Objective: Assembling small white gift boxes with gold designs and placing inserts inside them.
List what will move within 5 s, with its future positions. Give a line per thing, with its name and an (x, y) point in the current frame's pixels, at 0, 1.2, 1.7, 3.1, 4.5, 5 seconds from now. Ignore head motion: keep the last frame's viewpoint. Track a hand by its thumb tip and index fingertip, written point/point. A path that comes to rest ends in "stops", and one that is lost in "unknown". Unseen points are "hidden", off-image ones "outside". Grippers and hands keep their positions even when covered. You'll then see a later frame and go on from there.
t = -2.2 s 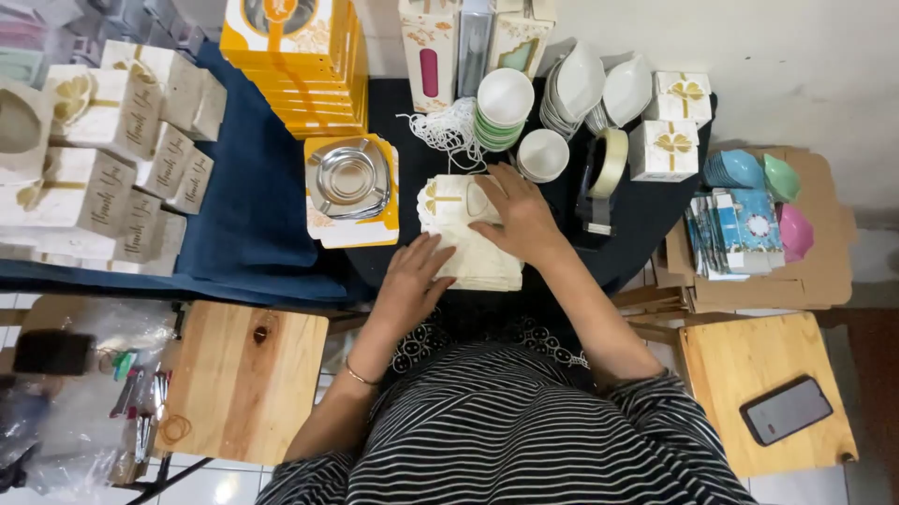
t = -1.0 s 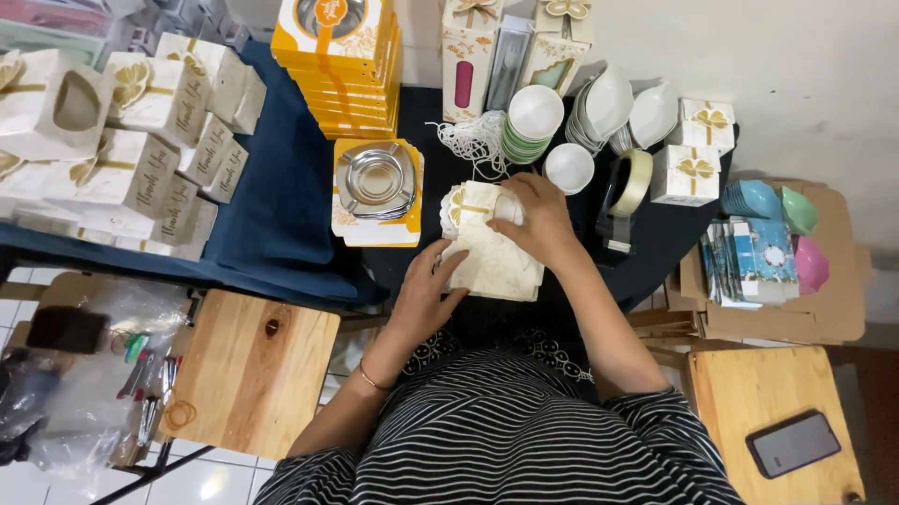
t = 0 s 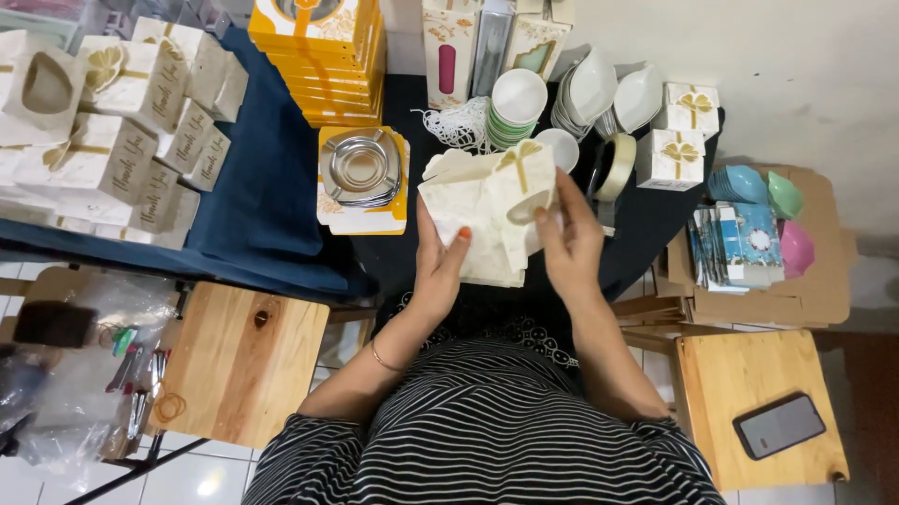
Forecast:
white gift box with gold bow: (487, 210) (542, 248) (535, 260) (498, 230) (523, 253) (525, 233)
left hand: (468, 230)/(419, 187) (506, 294)/(489, 221) (502, 304)/(487, 243) (459, 222)/(454, 192) (512, 291)/(490, 200) (523, 285)/(478, 178)
right hand: (537, 207)/(554, 168) (528, 294)/(552, 214) (581, 318)/(648, 216) (605, 243)/(615, 217) (557, 235)/(551, 233) (521, 280)/(518, 256)

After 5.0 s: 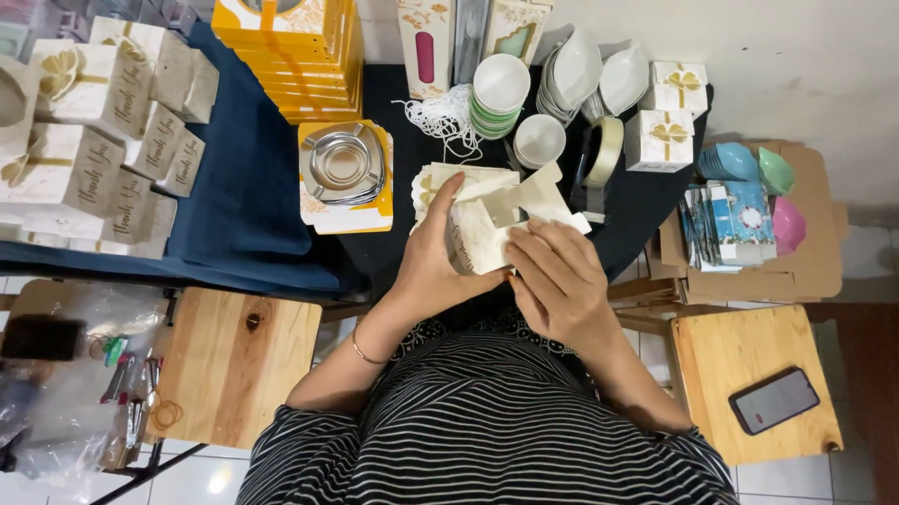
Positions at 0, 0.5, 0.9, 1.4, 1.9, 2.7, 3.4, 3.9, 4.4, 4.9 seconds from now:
white gift box with gold bow: (508, 224) (505, 232) (492, 286) (489, 276) (476, 231) (487, 247) (487, 259) (485, 266) (485, 239) (482, 250)
left hand: (510, 277)/(459, 169) (508, 278)/(473, 197) (468, 291)/(485, 242) (464, 267)/(473, 269) (472, 263)/(479, 256) (488, 290)/(495, 270) (484, 300)/(485, 266) (473, 302)/(475, 265) (465, 248)/(476, 236) (481, 282)/(492, 247)
right hand: (506, 273)/(501, 248) (507, 263)/(497, 255) (536, 284)/(521, 285) (536, 278)/(518, 265) (519, 255)/(506, 253) (512, 254)/(528, 217) (512, 275)/(511, 249) (512, 279)/(516, 206) (506, 259)/(513, 203) (520, 237)/(511, 225)

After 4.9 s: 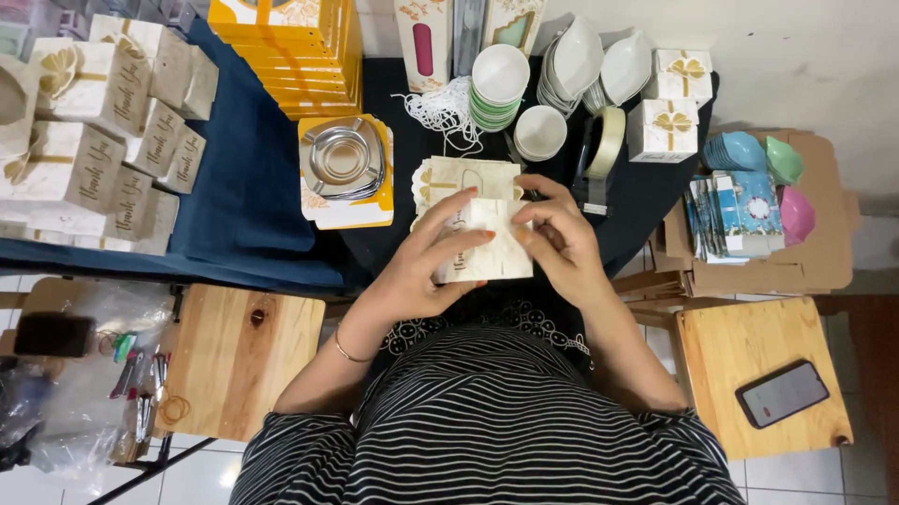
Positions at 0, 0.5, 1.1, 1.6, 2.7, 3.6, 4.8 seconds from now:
white gift box with gold bow: (485, 241) (487, 254) (488, 258) (500, 266) (503, 269) (491, 247) (477, 260)
left hand: (484, 274)/(494, 238) (474, 287)/(500, 261) (469, 292)/(509, 276) (490, 308)/(518, 267) (508, 293)/(514, 232) (513, 279)/(504, 229) (438, 215)/(462, 231)
right hand: (522, 228)/(513, 216) (519, 222)/(524, 213) (527, 224)/(536, 226) (525, 232)/(532, 231) (540, 280)/(522, 262) (516, 281)/(503, 237) (489, 302)/(494, 207)

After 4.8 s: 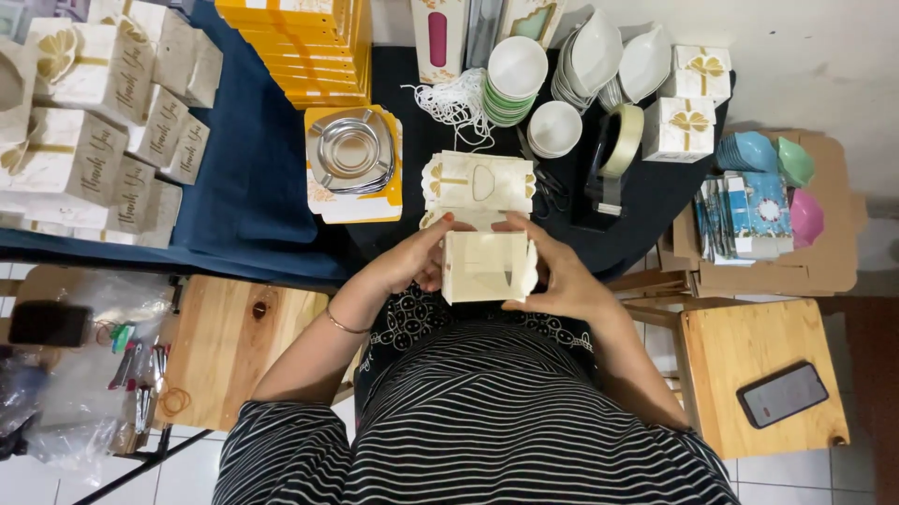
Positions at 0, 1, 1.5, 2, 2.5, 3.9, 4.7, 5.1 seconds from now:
white gift box with gold bow: (487, 262) (486, 198) (492, 204) (493, 205) (492, 206) (489, 205) (491, 207) (490, 213)
small white cup: (555, 128) (555, 128) (549, 131) (557, 136) (561, 129) (492, 207) hidden hidden
left hand: (449, 215)/(470, 231) (468, 249)/(450, 153) (462, 247)/(464, 170) (460, 249)/(462, 169) (462, 251)/(466, 169) (468, 242)/(460, 162) (472, 233)/(483, 204) (470, 219)/(466, 183)
right hand: (500, 306)/(508, 209) (514, 240)/(517, 206) (552, 157)/(544, 105) (542, 158)/(549, 115) (543, 149)/(554, 104) (508, 200)/(501, 192) (501, 229)/(502, 215) (507, 221)/(519, 189)

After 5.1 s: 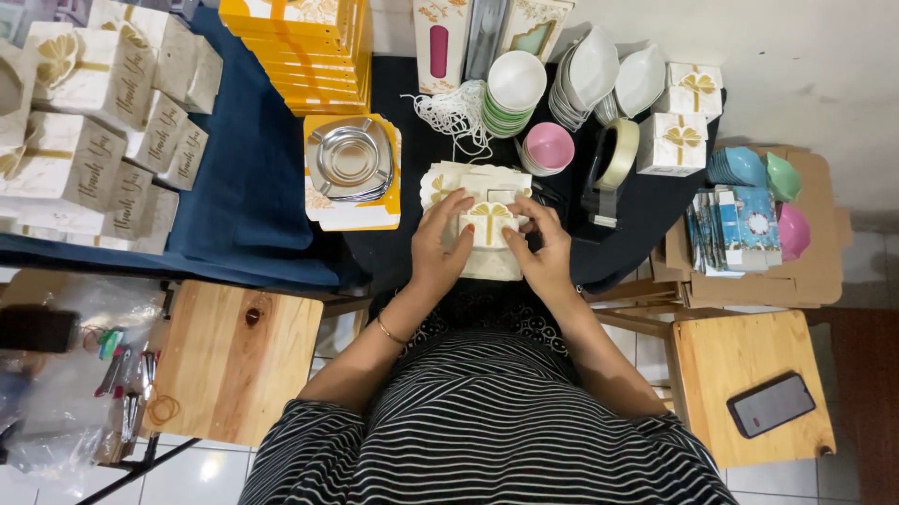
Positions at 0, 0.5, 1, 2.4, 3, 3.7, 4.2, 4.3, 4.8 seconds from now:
white gift box with gold bow: (489, 222) (489, 220) (486, 221) (480, 249) (492, 252) (498, 253) (492, 254) stops
left hand: (468, 227)/(465, 191) (470, 226)/(463, 181) (474, 236)/(474, 216) (480, 245)/(487, 224) (500, 242)/(494, 237) (500, 235)/(489, 241) (498, 230)/(493, 235) stops
right hand: (505, 230)/(518, 199) (501, 229)/(542, 167) (494, 240)/(497, 222) (512, 236)/(495, 228) (515, 236)/(507, 232) (520, 233)/(514, 230) (508, 242)/(508, 238) stops

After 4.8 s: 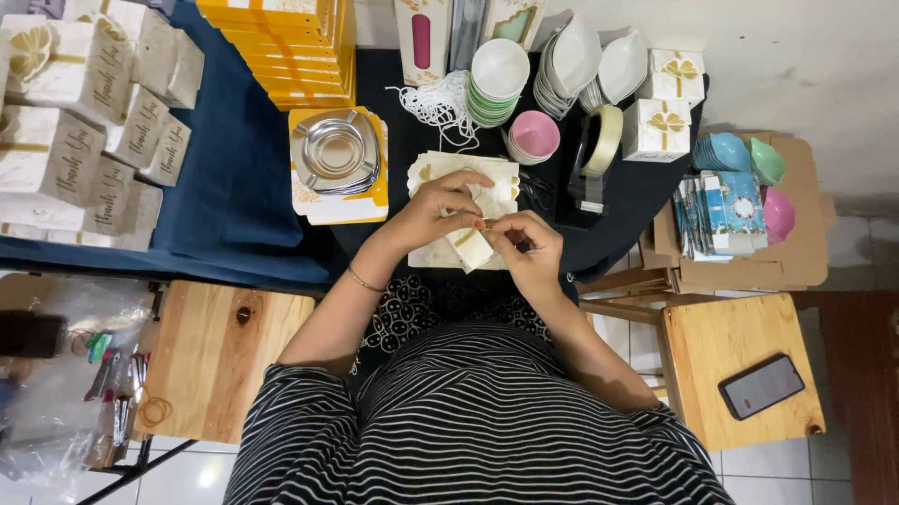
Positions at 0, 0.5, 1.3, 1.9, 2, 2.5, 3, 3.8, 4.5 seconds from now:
left hand: (485, 221)/(483, 222) (486, 220)/(485, 221) (478, 222)/(480, 224) (483, 225)/(480, 227) (485, 224)/(483, 227) (481, 267)/(475, 179) (494, 259)/(478, 181) (464, 219)/(441, 168) (462, 199)/(456, 197)
right hand: (487, 231)/(493, 229) (483, 236)/(483, 235) (485, 237)/(485, 242) (476, 244)/(482, 245) (475, 246)/(481, 244) (496, 235)/(495, 226) (475, 228)/(473, 232) (481, 270)/(515, 197) (489, 246)/(513, 192)

